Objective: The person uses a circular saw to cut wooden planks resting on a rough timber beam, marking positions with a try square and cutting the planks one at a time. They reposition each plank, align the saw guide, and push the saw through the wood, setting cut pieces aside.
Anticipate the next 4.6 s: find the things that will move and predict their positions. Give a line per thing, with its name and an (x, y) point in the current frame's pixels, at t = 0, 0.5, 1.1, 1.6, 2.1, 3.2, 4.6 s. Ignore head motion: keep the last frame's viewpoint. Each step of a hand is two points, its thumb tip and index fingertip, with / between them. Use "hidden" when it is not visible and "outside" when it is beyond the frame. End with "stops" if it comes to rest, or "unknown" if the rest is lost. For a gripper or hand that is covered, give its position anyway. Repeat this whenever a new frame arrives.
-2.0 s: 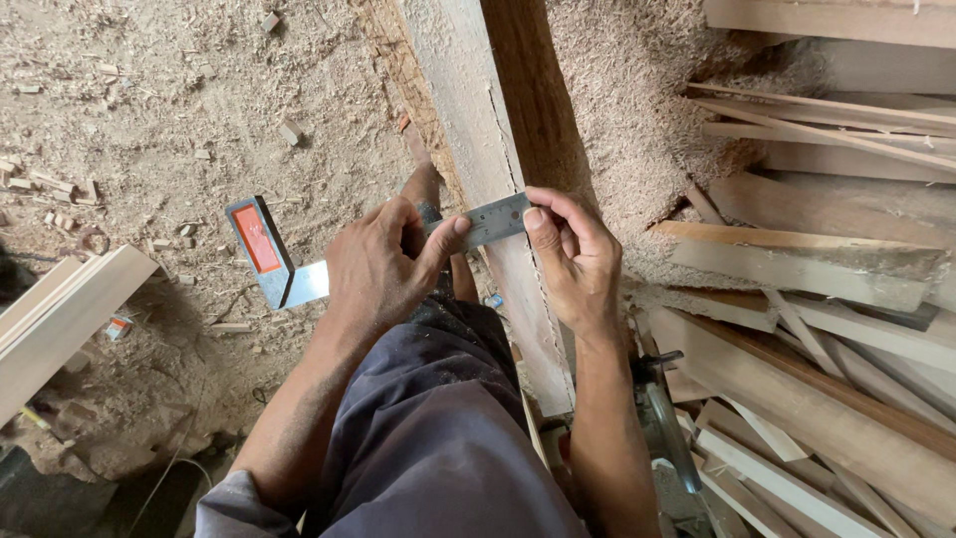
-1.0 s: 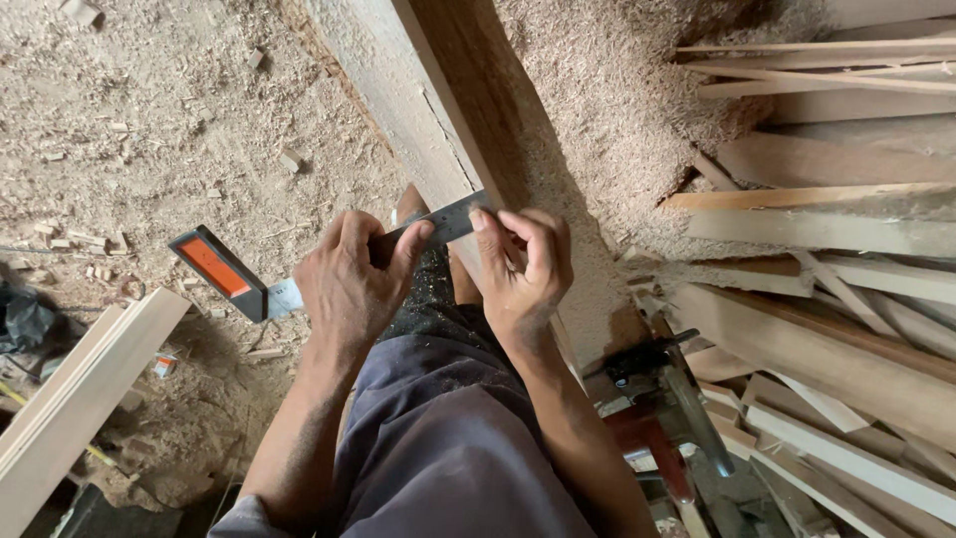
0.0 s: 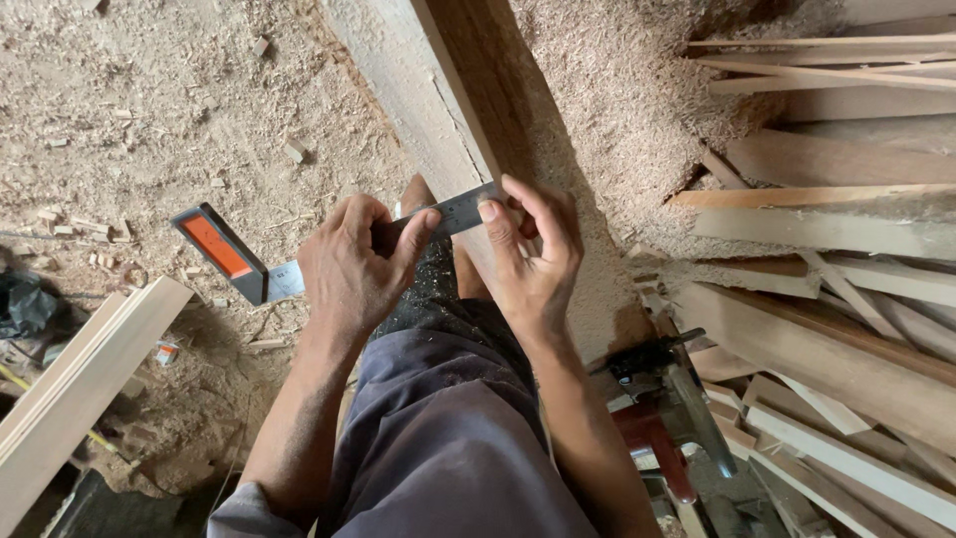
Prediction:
steel try square with orange handle: (287, 279) (285, 278) (288, 281) (290, 296) (288, 291) (289, 293) (644, 456)
red and silver circular saw: (657, 418) (657, 418) (657, 418) (657, 418) (657, 418) (657, 418) (640, 399)
left hand: (435, 220)/(384, 236) (439, 216)/(386, 238) (436, 214)/(392, 242) (438, 215)/(400, 250) (438, 214)/(400, 250) (437, 215)/(400, 248) (614, 399)/(593, 382)
right hand: (486, 209)/(506, 182) (490, 206)/(497, 183) (494, 208)/(498, 183) (499, 206)/(501, 180) (499, 208)/(500, 184) (496, 208)/(498, 184) (649, 482)/(624, 488)

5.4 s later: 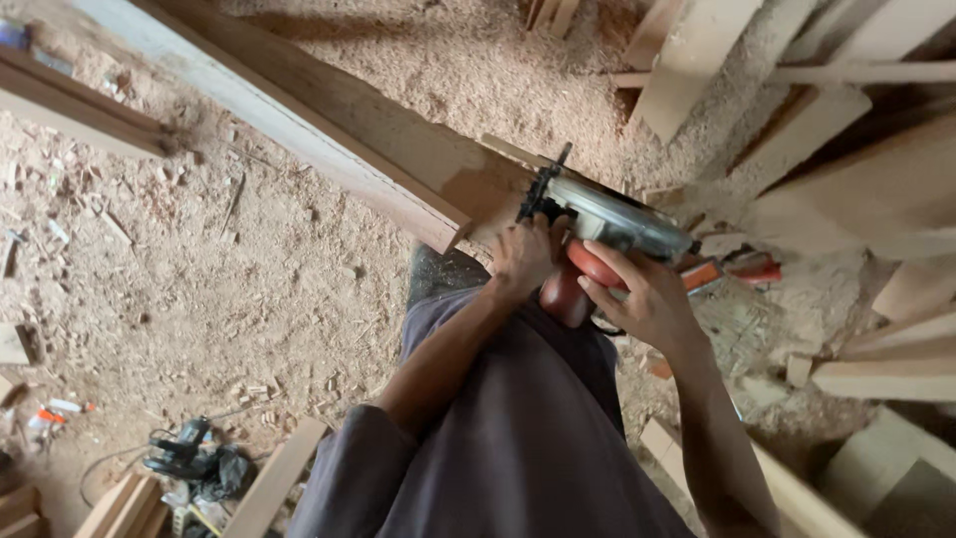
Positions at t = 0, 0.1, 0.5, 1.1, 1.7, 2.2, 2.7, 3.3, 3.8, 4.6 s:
red and silver circular saw: (597, 247) (599, 243) (598, 240) (589, 236) (561, 244) (445, 295) (418, 281) (329, 228) (178, 129) (37, 22)
left hand: (566, 222)/(544, 225) (557, 216)/(541, 220) (553, 208)/(532, 228) (555, 205)/(535, 211) (518, 246)/(505, 251) (434, 252)/(407, 219) (400, 232)/(400, 217) (325, 185)/(328, 170) (204, 111)/(217, 100) (108, 60)/(124, 49)
right hand: (583, 282)/(590, 241) (581, 282)/(587, 241) (585, 278)/(596, 241) (587, 270)/(595, 233) (585, 266)/(581, 223) (457, 349)/(455, 302) (454, 329)/(465, 299) (364, 271)/(375, 242) (202, 180)/(203, 157) (50, 110)/(58, 82)

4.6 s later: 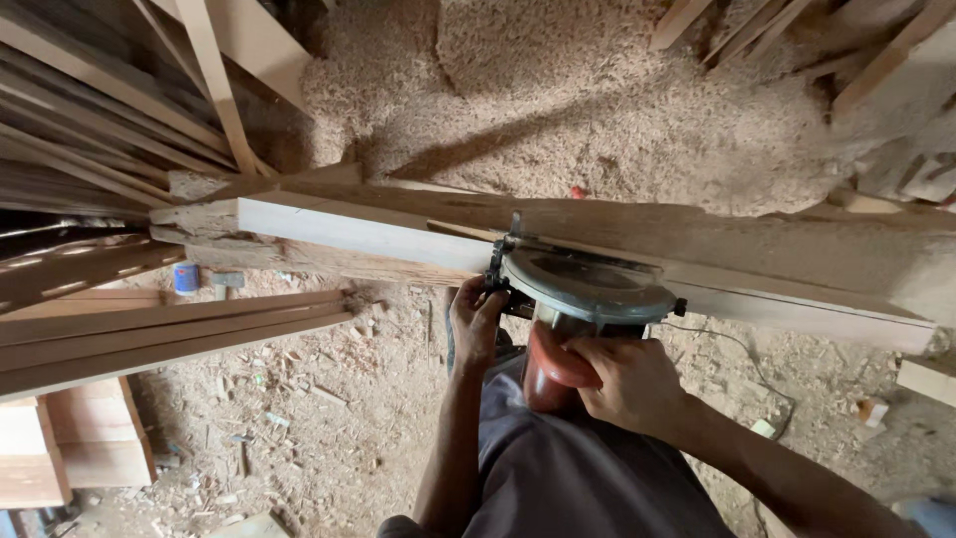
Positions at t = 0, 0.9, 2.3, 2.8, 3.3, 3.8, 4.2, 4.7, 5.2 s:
red and silver circular saw: (575, 311) (470, 298) (345, 276) (312, 265) (276, 258) (252, 260) (502, 283) outside outside
left hand: (502, 290)/(496, 271) (412, 272)/(408, 255) (291, 250)/(291, 233) (262, 243)/(267, 230) (228, 228)/(235, 214) (186, 222)/(236, 199) (297, 250)/(228, 180) (580, 295)/(554, 238) (908, 394)/(940, 353)
right hand: (577, 377)/(569, 348) (470, 365)/(458, 333) (336, 333)/(325, 306) (296, 321)/(288, 302) (246, 310)/(260, 302) (222, 338)/(216, 285) (482, 340)/(472, 292) outside outside

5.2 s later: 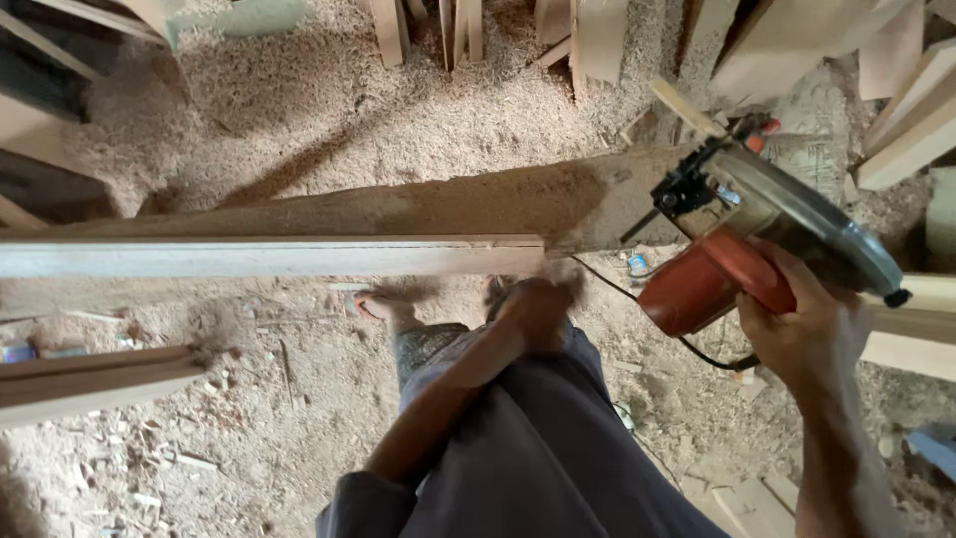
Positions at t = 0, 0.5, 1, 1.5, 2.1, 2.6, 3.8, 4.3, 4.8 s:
red and silver circular saw: (754, 239) (634, 283) (591, 274) (561, 275) (476, 281) (367, 283) (254, 293) (214, 299) (161, 296)
left hand: (566, 318)/(577, 273) (529, 300)/(499, 273) (515, 274)/(498, 262) (489, 272)/(478, 259) (410, 277)/(407, 263) (303, 276)/(303, 261) (202, 291)/(201, 276) (164, 292)/(168, 279) (109, 289)/(116, 275)
right hand: (742, 289)/(761, 247) (656, 321)/(643, 292) (621, 318)/(610, 297) (588, 321)/(583, 300) (491, 321)/(484, 308) (371, 332)/(366, 317) (224, 345)/(214, 325) (195, 356)/(175, 328) (129, 357)/(124, 332)

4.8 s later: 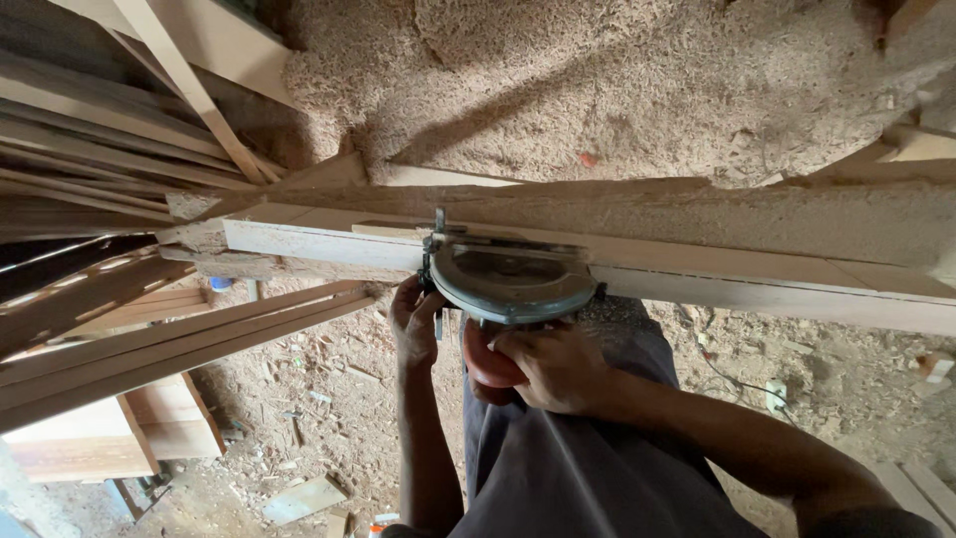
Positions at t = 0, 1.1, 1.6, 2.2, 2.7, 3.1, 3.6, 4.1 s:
red and silver circular saw: (505, 303) (397, 289) (338, 281) (285, 276) (261, 275) (257, 275) (218, 271) (132, 282)
left hand: (441, 285)/(433, 265) (340, 272)/(337, 252) (284, 260)/(282, 240) (228, 253)/(232, 236) (203, 250)/(191, 229) (199, 249)/(182, 230) (152, 236)/(134, 214) (78, 277)/(55, 250)
right hand: (504, 375)/(498, 349) (388, 354)/(381, 334) (329, 344)/(327, 324) (272, 336)/(269, 319) (253, 338)/(249, 319) (248, 340)/(248, 318) (203, 333)/(206, 310) (125, 334)/(99, 317)

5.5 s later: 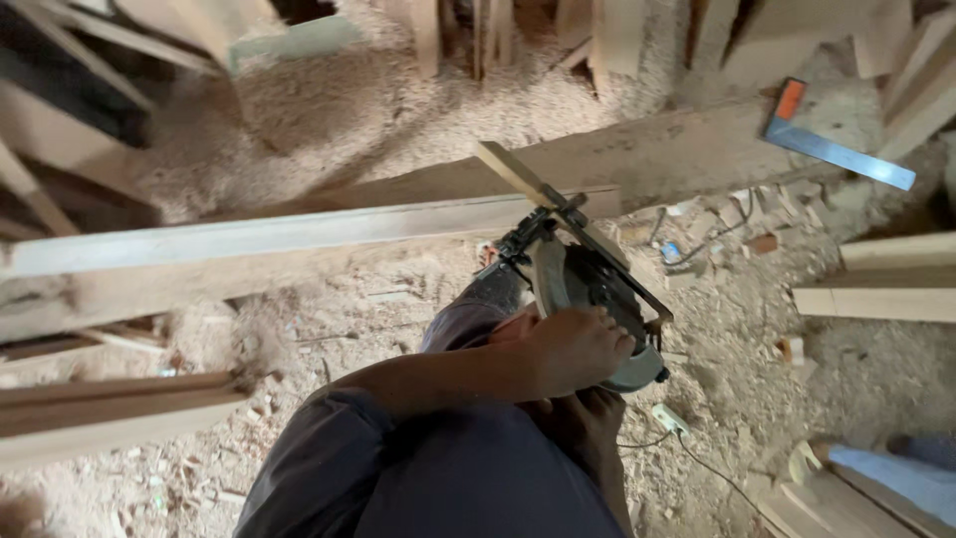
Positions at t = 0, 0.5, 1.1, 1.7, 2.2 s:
red and silver circular saw: (580, 296) (765, 238) (715, 114) (672, 119) (716, 108)
left hand: (604, 364)/(610, 346) (769, 316)/(803, 300) (682, 148)/(675, 112) (582, 316)/(555, 316) (530, 272)/(502, 268)
right hand: (544, 391)/(552, 380) (702, 319)/(718, 314) (720, 150)/(710, 123) (700, 132)/(668, 111) (742, 118)/(731, 87)

